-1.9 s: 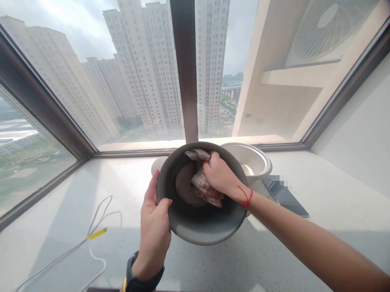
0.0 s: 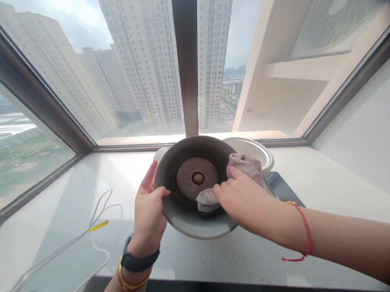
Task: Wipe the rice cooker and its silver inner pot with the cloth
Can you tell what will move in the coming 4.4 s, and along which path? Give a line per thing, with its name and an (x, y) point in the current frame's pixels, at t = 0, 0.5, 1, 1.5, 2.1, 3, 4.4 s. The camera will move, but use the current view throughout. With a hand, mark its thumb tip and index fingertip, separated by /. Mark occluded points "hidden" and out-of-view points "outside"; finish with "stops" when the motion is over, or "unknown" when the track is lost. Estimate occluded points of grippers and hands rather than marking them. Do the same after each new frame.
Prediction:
white rice cooker: (200, 187) (193, 186) (189, 183) (190, 184) (186, 184) (176, 178) (190, 172)
checkered cloth: (235, 178) (256, 187) (242, 225) (209, 225) (270, 229) (193, 166) (223, 214)
left hand: (172, 187)/(155, 161) (165, 182)/(156, 153) (162, 172)/(159, 150) (162, 172)/(155, 154) (237, 188)/(222, 175) (181, 180)/(166, 171) (157, 189)/(148, 184)
right hand: (228, 199)/(221, 205) (257, 188)/(253, 183) (232, 228)/(238, 211) (210, 242)/(213, 221) (271, 234)/(283, 219) (193, 179)/(188, 156) (208, 223)/(221, 198)

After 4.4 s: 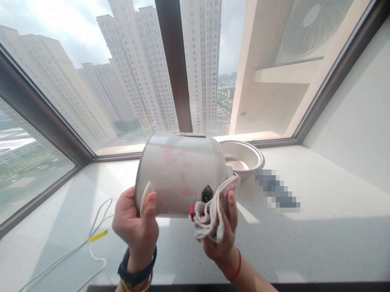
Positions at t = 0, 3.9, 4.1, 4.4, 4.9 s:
white rice cooker: (182, 175) (189, 179) (190, 179) (187, 181) (183, 180)
checkered cloth: (213, 213) hidden hidden (253, 203) (219, 229)
left hand: (150, 192)/(143, 188) (202, 203)/(201, 192) (199, 208)/(198, 195) (175, 210)/(174, 195) (162, 191)/(153, 176)

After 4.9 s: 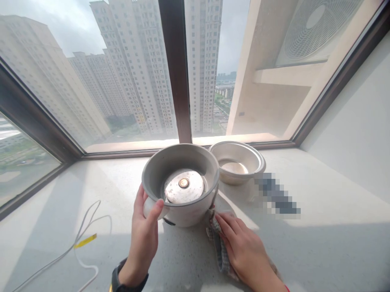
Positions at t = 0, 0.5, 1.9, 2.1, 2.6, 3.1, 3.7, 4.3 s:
white rice cooker: (182, 185) (181, 181) (194, 193) (194, 193) (194, 193) (194, 193) (197, 189) (237, 163)
silver inner pot: (238, 162) (237, 162) (192, 151) (195, 157) (195, 164) (194, 163) (197, 161) (238, 141)
checkered cloth: (221, 242) (232, 243) stops
left hand: (158, 199)/(147, 180) (159, 183)/(154, 166) (153, 137)/(165, 142) (161, 154)/(166, 156) (163, 163)/(164, 170) (166, 163)/(168, 158) unknown
right hand: (224, 232)/(214, 215) (261, 167)/(264, 169) (220, 143)/(223, 140) (221, 150)/(225, 148) (219, 152)/(220, 149) (218, 152)/(214, 151) (224, 148)/(219, 152) (273, 135)/(261, 136)

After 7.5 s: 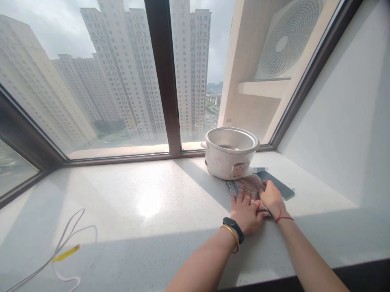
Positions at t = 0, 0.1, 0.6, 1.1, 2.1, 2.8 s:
checkered cloth: (250, 191) (251, 191) (251, 196) (248, 195) (248, 196) (249, 199)
left hand: (267, 215)/(261, 202) (269, 213)/(264, 202) (262, 218)/(258, 204) (249, 215)/(243, 204) (253, 223)/(240, 196) (242, 235)/(231, 204)
right hand: (259, 187)/(260, 182) (263, 187)/(263, 182) (260, 188)/(260, 185) (246, 206)/(242, 197) (247, 214)/(241, 198) (244, 209)/(243, 195)

